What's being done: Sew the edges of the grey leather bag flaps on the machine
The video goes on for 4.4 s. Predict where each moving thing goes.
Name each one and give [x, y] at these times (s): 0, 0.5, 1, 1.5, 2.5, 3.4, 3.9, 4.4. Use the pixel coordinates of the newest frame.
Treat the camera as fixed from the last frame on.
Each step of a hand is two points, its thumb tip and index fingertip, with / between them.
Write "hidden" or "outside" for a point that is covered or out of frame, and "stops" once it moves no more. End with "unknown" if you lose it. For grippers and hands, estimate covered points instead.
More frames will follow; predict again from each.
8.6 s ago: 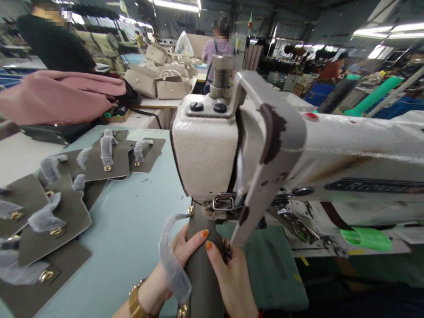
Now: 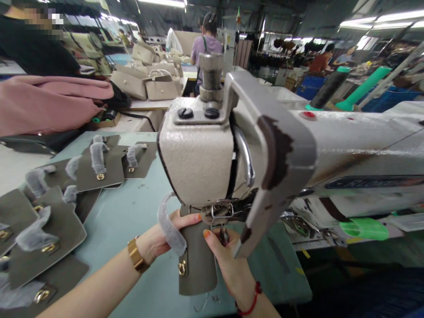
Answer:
grey leather flap with wrapped handle: [197, 248] [196, 241] [196, 238] [196, 233] [204, 235] [204, 231] [202, 219] [193, 217]
small dark thread snips: [224, 236] [225, 235] [223, 232] [223, 230] [246, 225] [246, 225] [233, 236] [228, 236]
right hand: [208, 231]/[210, 247] [208, 229]/[209, 242] [208, 225]/[210, 237] [208, 223]/[209, 233] [232, 226]/[234, 234] [229, 223]/[237, 238] [218, 230]/[230, 248] [212, 231]/[214, 253]

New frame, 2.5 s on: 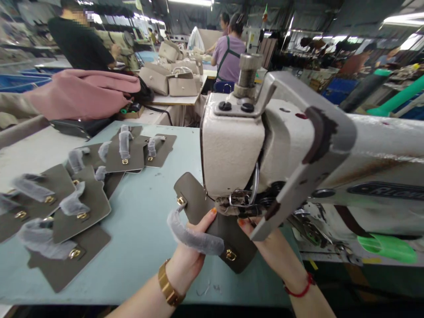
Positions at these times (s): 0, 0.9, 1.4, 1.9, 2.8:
grey leather flap with wrapped handle: [213, 225] [214, 221] [212, 210] [205, 207] [205, 219]
small dark thread snips: [255, 223] [256, 223] [241, 231] [237, 230] [243, 243]
right hand: [241, 221]/[242, 230] [239, 218]/[245, 233] [227, 223]/[237, 242] [222, 223]/[222, 244] [229, 233]/[224, 255]

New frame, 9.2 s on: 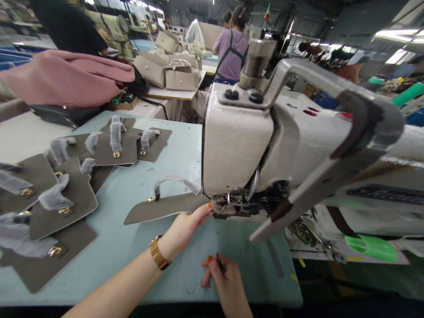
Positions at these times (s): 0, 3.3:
grey leather flap with wrapped handle: [169, 207] [201, 261]
small dark thread snips: [221, 264] [227, 232]
right hand: [210, 254]/[203, 266] [214, 228]/[221, 244]

